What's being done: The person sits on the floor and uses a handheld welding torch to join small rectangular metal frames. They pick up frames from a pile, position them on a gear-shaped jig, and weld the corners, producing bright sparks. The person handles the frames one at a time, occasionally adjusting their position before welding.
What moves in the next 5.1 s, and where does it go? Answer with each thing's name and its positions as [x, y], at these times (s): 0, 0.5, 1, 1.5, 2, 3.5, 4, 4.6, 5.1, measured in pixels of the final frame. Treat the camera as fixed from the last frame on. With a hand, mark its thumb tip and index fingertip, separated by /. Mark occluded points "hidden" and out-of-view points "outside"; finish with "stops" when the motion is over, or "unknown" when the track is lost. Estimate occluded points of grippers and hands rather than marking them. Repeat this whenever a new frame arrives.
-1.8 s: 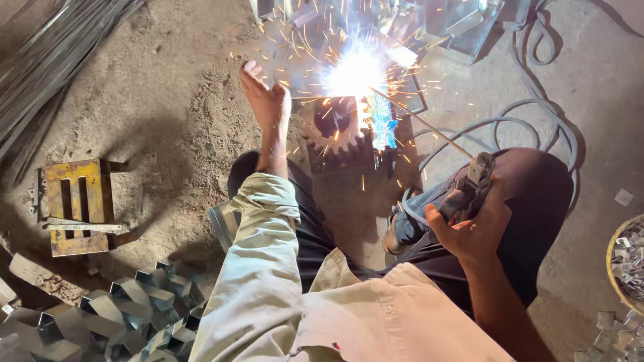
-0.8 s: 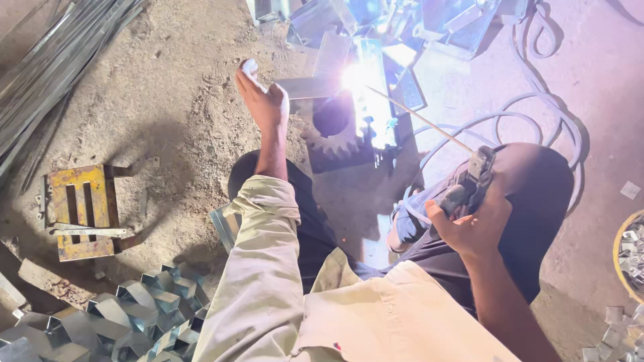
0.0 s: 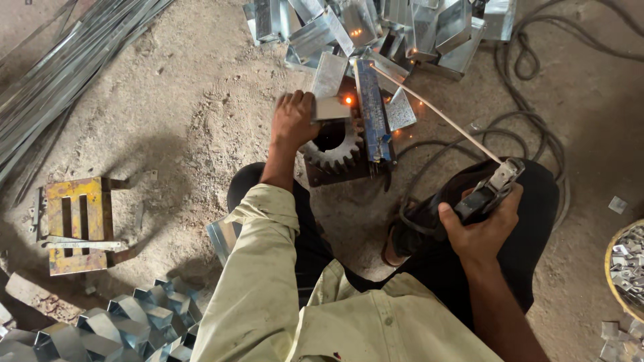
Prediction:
welding electrode holder with rod: [490, 193] [461, 197] [442, 202] [449, 196] [447, 194] [453, 193] [462, 194] [463, 195] [456, 195]
rectangular sheet-metal frame: [320, 108] [305, 95] [304, 94] [307, 94] [306, 93] hidden [308, 108] [310, 110] [316, 110]
left hand: [319, 124]/[311, 97] [300, 95]/[301, 93] [302, 94]/[308, 100] [303, 98]/[307, 96] [305, 98]/[309, 99] [305, 98]/[308, 102] [304, 99]/[309, 104] [314, 100]/[319, 100] [312, 95]/[313, 85]
right hand: [444, 203]/[484, 193] [423, 206]/[466, 185] [409, 213]/[448, 187] [413, 207]/[454, 182] [412, 208]/[447, 194] [418, 211]/[451, 190] [425, 204]/[465, 184] [425, 206]/[464, 186] [421, 206]/[457, 185]

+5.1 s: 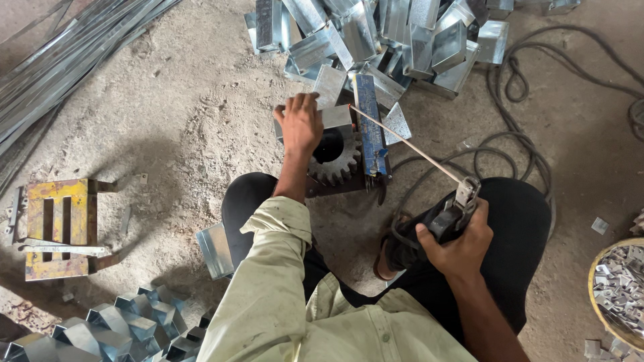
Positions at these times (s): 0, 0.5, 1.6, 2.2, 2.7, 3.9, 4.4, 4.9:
welding electrode holder with rod: [455, 211] [456, 210] [465, 209] [465, 211] [449, 212] [464, 210] [466, 213] [479, 210]
rectangular sheet-metal frame: [317, 120] [318, 120] [319, 119] [307, 103] [309, 107] [312, 105] [254, 114] hidden
left hand: [314, 105]/[315, 96] [287, 92]/[288, 83] [283, 91]/[286, 82] [318, 107]/[304, 106] [306, 108]/[303, 107] [308, 106]/[307, 106] [242, 99]/[243, 103] [241, 128]/[234, 114]
right hand: [420, 221]/[456, 202] [420, 220]/[458, 203] [426, 219]/[466, 202] [427, 220]/[467, 201] [415, 223]/[453, 202] [424, 220]/[465, 201] [427, 220]/[466, 205] [438, 220]/[478, 206]

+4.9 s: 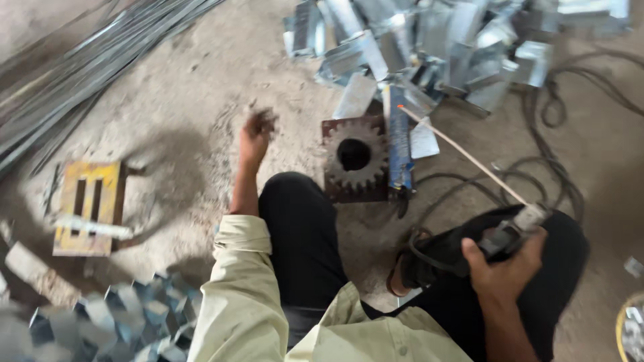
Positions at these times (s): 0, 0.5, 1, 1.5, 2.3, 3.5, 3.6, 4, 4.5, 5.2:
welding electrode holder with rod: [511, 231] [479, 224] [460, 210] [506, 169] [500, 208] [505, 205] [506, 206] [516, 206] [524, 206] [517, 218]
rectangular sheet-metal frame: hidden [244, 241] [247, 237] [299, 112] [347, 125] [347, 125] [347, 127] [348, 125] [351, 139] [351, 139]
left hand: [275, 123]/[269, 108] [261, 234]/[249, 229] [241, 243]/[237, 242] [275, 122]/[282, 117] [321, 107]/[323, 98] [317, 115]/[312, 94] [312, 109]/[304, 87] [310, 101]/[312, 90] [432, 326]/[428, 303] outside/[457, 351]
right hand: [466, 237]/[510, 227] [435, 232]/[493, 215] [423, 222]/[471, 199] [457, 187]/[508, 159] [463, 222]/[510, 190] [470, 220]/[503, 197] [469, 220]/[505, 188] [475, 217]/[514, 199] [479, 218]/[527, 193] [479, 231]/[519, 202]

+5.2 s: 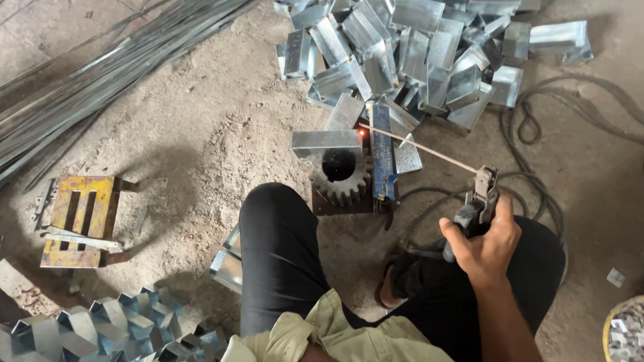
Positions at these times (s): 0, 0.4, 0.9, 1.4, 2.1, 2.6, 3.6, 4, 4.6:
welding electrode holder with rod: [477, 206] [477, 199] [482, 196] [470, 196] [457, 194] [458, 197] [470, 194] [481, 191] [477, 193]
rectangular sheet-metal frame: [327, 143] [327, 143] [329, 138] [322, 122] [326, 119] [326, 120] [325, 119] [332, 136] [324, 139]
left hand: [417, 343]/[423, 322] [363, 350]/[398, 337] [321, 151]/[315, 132] [321, 120]/[322, 119] [326, 120]/[324, 124] [327, 127]/[324, 122] [325, 122]/[325, 121] [332, 120]/[337, 120] [335, 128]/[337, 134]
right hand: [446, 220]/[479, 192] [441, 213]/[481, 185] [447, 208]/[482, 192] [437, 211]/[476, 181] [428, 210]/[464, 180] [428, 210]/[465, 186] [435, 209]/[469, 188] [445, 206]/[485, 177] [442, 207]/[481, 181]

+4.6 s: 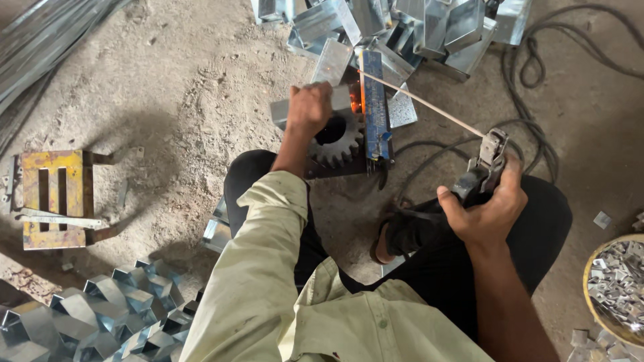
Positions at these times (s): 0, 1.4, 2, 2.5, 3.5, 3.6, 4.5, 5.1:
welding electrode holder with rod: [483, 168] [468, 172] [481, 160] [511, 154] [436, 184] [444, 177] [456, 174] [456, 174]
rectangular sheet-metal frame: [312, 107] [319, 99] [315, 99] [321, 100] stops
left hand: [323, 93]/[326, 100] [285, 63]/[289, 55] [301, 72]/[298, 63] [304, 74]/[300, 65] [306, 81]/[303, 69] [304, 82]/[300, 68] [297, 75]/[292, 64] [298, 75]/[289, 59]
right hand: [444, 185]/[489, 154] [435, 191]/[475, 156] [444, 170]/[479, 150] [499, 153]/[505, 139] [412, 192]/[446, 156] [417, 190]/[453, 160] [423, 186]/[469, 146] [426, 187]/[458, 149]

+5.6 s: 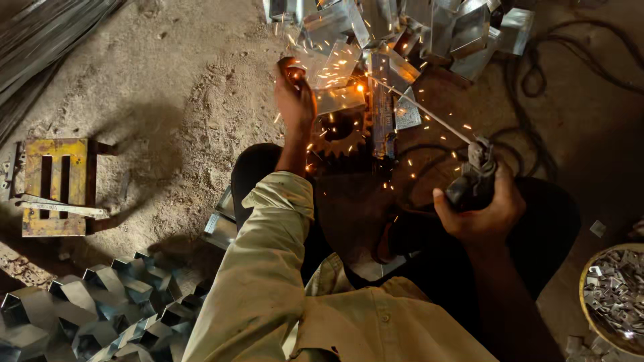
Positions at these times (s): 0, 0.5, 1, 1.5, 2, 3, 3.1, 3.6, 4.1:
welding electrode holder with rod: [474, 175] [465, 173] [462, 174] [489, 170] [495, 172] [464, 183] [464, 183] [460, 182] [616, 221]
rectangular sheet-metal frame: [329, 101] [330, 100] [328, 102] [331, 101] [320, 75] [323, 87] [323, 88] [322, 88] [294, 97]
left hand: [298, 75]/[293, 57] [294, 71]/[290, 59] [293, 72]/[287, 57] [330, 86]/[313, 66] [312, 71]/[314, 78] [319, 85]/[318, 89] [319, 85]/[317, 90] [318, 84]/[322, 90] [287, 82]/[280, 78]
right hand: [438, 188]/[483, 149] [432, 187]/[477, 149] [430, 188]/[465, 152] [451, 183]/[498, 147] [454, 186]/[504, 151] [430, 195]/[474, 157] [432, 197]/[472, 160] [430, 195]/[467, 160] outside

